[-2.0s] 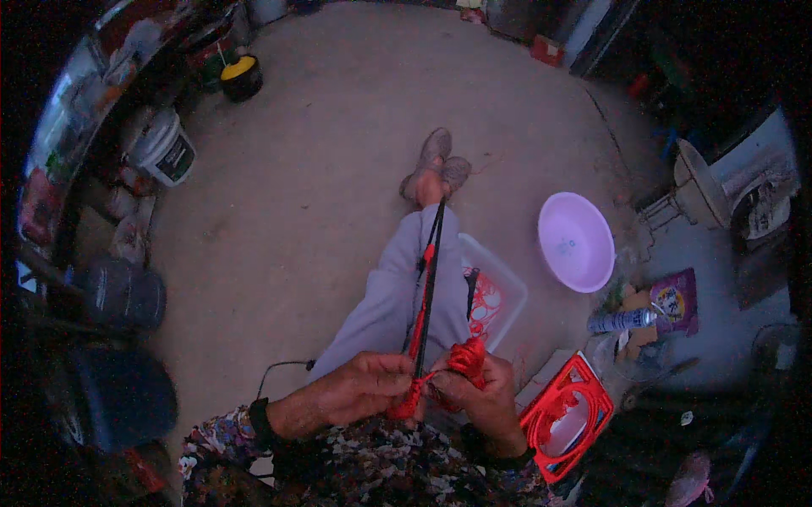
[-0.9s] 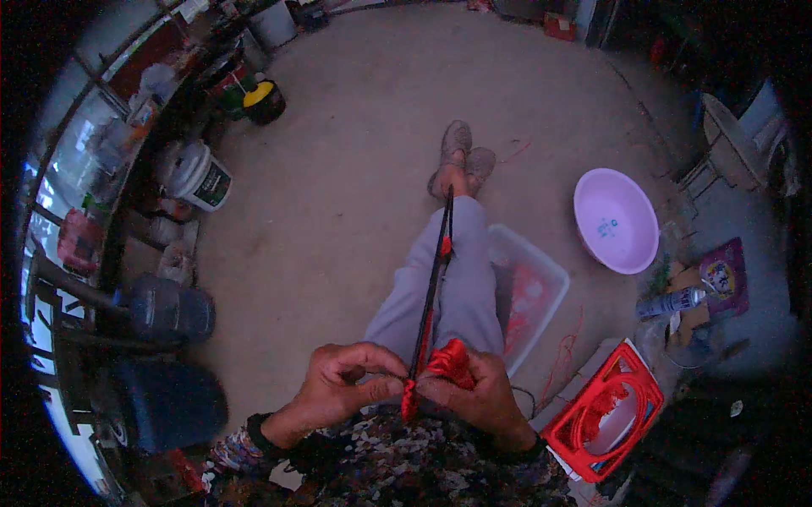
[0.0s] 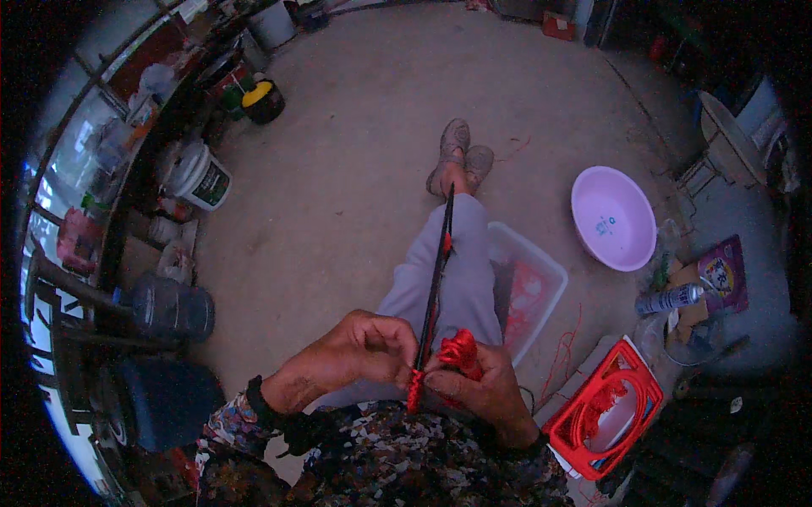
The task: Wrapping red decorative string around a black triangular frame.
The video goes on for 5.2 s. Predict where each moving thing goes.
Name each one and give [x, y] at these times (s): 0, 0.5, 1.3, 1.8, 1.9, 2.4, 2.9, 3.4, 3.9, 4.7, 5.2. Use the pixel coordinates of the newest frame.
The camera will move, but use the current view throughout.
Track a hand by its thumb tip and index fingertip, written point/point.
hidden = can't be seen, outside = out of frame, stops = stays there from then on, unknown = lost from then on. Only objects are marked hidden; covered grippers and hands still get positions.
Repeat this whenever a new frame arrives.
red string bundle: [459, 354] [459, 355] [464, 362] [453, 370] [452, 371] [456, 366] [471, 355] [487, 377] [516, 385] [520, 371] [473, 390]
left hand: [404, 374]/[408, 366] [398, 366]/[402, 359] [404, 358]/[406, 356] [403, 358]/[407, 352] [401, 359]/[405, 353] [404, 365]/[408, 357] [407, 379]/[410, 364] [416, 376]/[419, 364] [436, 405]/[446, 386] [445, 400]/[456, 384] [430, 405]/[432, 387]
right hand: [432, 380]/[434, 368] [433, 379]/[431, 360] [431, 390]/[430, 362] [427, 389]/[431, 367] [426, 389]/[431, 368] [431, 382]/[439, 366] [445, 375]/[445, 359] [451, 389]/[457, 377] [474, 383]/[485, 370] [487, 361]/[488, 366] [437, 393]/[446, 391]

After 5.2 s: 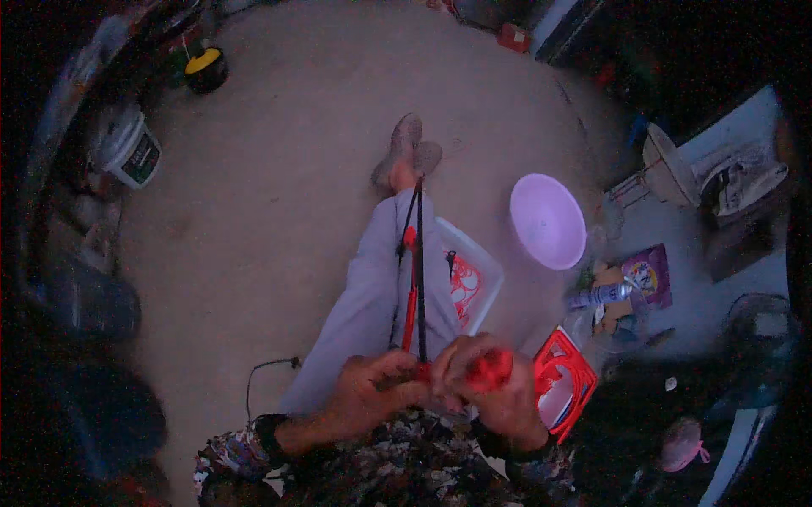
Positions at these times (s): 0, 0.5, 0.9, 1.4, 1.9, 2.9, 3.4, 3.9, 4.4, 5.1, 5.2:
red string bundle: [488, 369] [503, 354] [509, 356] [508, 353] [497, 333] [463, 372] [457, 363] stops
left hand: [425, 393]/[422, 374] [426, 395]/[413, 368] [421, 395]/[413, 368] [424, 395]/[416, 365] [408, 353]/[412, 354] [402, 375]/[403, 368] [398, 373]/[401, 364] [402, 375]/[403, 369] [395, 370]/[395, 365] [406, 371]/[406, 358] [407, 369]/[406, 358]
right hand: [456, 376]/[458, 374] [475, 358]/[471, 364] [470, 368]/[470, 359] [465, 369]/[469, 364] [465, 342]/[468, 338] [432, 384]/[434, 368] [425, 383]/[424, 370] [425, 377]/[422, 370] stops

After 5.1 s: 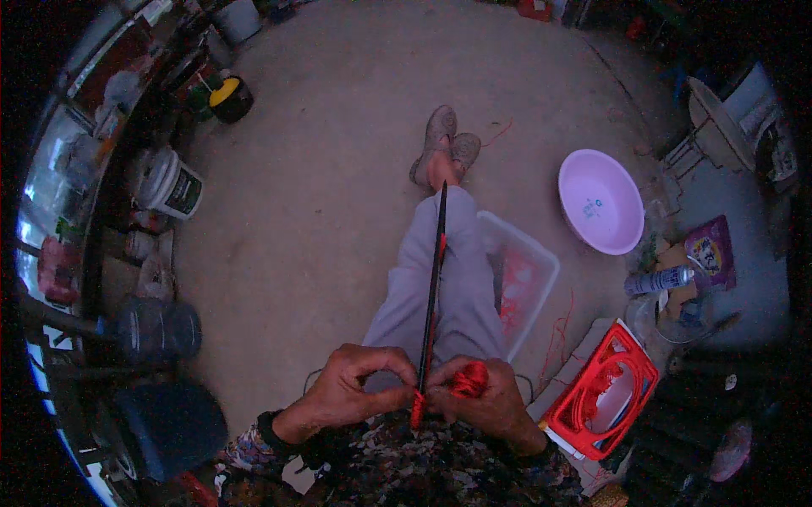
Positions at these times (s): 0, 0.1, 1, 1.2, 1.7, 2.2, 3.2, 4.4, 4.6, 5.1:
black frame partly wrapped in red: [431, 304] [429, 305] [421, 321] [423, 321] [427, 327] [442, 331] [438, 334] [435, 303] [452, 290] [489, 270]
red string bundle: [469, 379] [469, 379] [453, 395] [452, 395] [455, 412] [458, 420] [501, 409] [487, 377] [510, 358] [555, 334]
left hand: [411, 393]/[410, 381] [411, 392]/[410, 381] [398, 399]/[399, 395] [401, 401]/[402, 393] [409, 408]/[409, 400] [427, 415]/[427, 405] [422, 412]/[430, 405] [417, 385]/[418, 380] [439, 373]/[441, 362] [476, 335]/[477, 338]
right hand: [433, 397]/[432, 385] [432, 397]/[431, 386] [419, 412]/[422, 395] [420, 410]/[425, 396] [429, 414]/[431, 397] [444, 411]/[459, 394] [454, 422]/[460, 407] [445, 396]/[448, 384] [464, 377]/[466, 373] [514, 352]/[511, 348]

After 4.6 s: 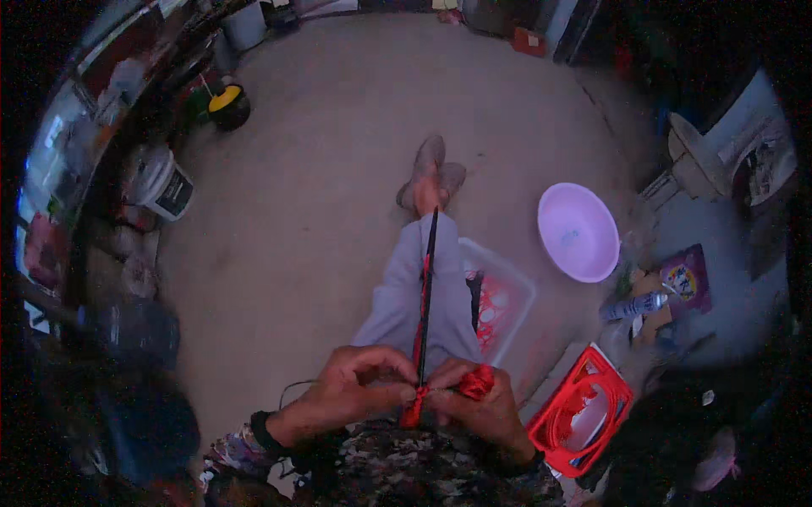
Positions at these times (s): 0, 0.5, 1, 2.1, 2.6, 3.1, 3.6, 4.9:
black frame partly wrapped in red: [424, 317] [459, 301] [449, 308] [440, 330] [442, 339] [431, 353] stops
red string bundle: [476, 382] [519, 362] [499, 367] [494, 378] [514, 380] [553, 357] [504, 351] [357, 310]
left hand: [408, 392]/[411, 382] [444, 359]/[445, 363] [442, 369]/[444, 357] [429, 355]/[427, 354] [430, 370]/[434, 357] [499, 378]/[502, 369] [486, 381]/[505, 376] [320, 267]/[325, 261]
right hand: [432, 396]/[434, 392] [479, 376]/[477, 372] [463, 379]/[462, 377] [459, 382]/[461, 379] [487, 390]/[495, 386] [538, 347]/[538, 324] [480, 340]/[524, 282] [497, 356]/[505, 324]

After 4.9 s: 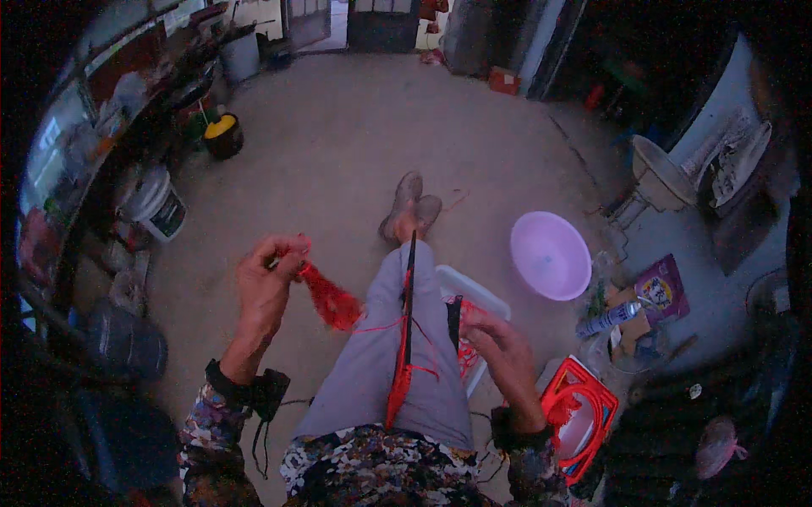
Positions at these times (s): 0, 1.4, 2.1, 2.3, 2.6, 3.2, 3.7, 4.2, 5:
black frame partly wrapped in red: [405, 332] [411, 324] [404, 328] [399, 320] [411, 314] [403, 308] [398, 329] [382, 311] [373, 311]
red string bundle: [331, 299] [511, 300] [400, 307] [390, 288] [401, 326] [598, 392] [512, 373] [455, 376] [459, 368]
left hand: [299, 257]/[304, 251] [412, 359]/[425, 370] [382, 337]/[386, 337] [384, 362]/[385, 367] [404, 368]/[405, 373] [398, 341]/[409, 356] [401, 388]/[399, 400] [382, 391]/[391, 378] [355, 361]/[361, 350]
right hand: [469, 345]/[472, 315] [504, 313]/[502, 290] [433, 301]/[426, 289] [449, 355]/[447, 341] [430, 381]/[419, 356] [652, 355]/[642, 363] [493, 380]/[493, 372] [425, 386]/[427, 393] [434, 378]/[438, 377]

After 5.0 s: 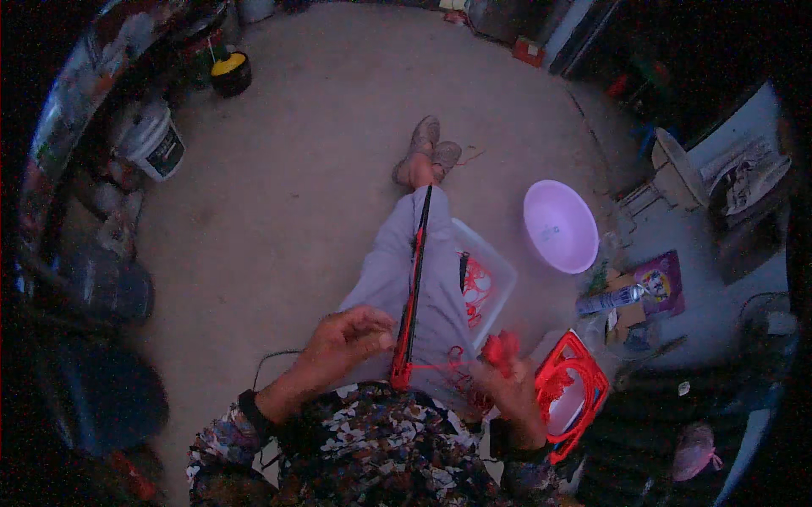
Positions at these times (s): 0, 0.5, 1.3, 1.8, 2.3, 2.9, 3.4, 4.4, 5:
black frame partly wrapped in red: [412, 292] [412, 293] [432, 299] [442, 293] [470, 304] [476, 313] [449, 280] [404, 288] [405, 286]
red string bundle: [500, 355] [478, 336] [453, 311] [474, 304] [555, 313] [554, 325] [488, 281] [420, 287] [450, 338]
left hand: [393, 349]/[396, 335] [397, 354]/[404, 354] [435, 368]/[437, 375] [436, 364]/[440, 370] [396, 308]/[400, 309] [409, 310]/[402, 303] [431, 303]/[421, 301] [388, 326]/[391, 317] [405, 366]/[414, 347]
right hand: [475, 365]/[476, 362] [461, 347]/[462, 348] [436, 321]/[439, 317] [453, 323]/[462, 303] [528, 339]/[537, 309] [528, 342]/[540, 315] [467, 300]/[470, 291] [407, 300]/[415, 283] [435, 356]/[434, 339]

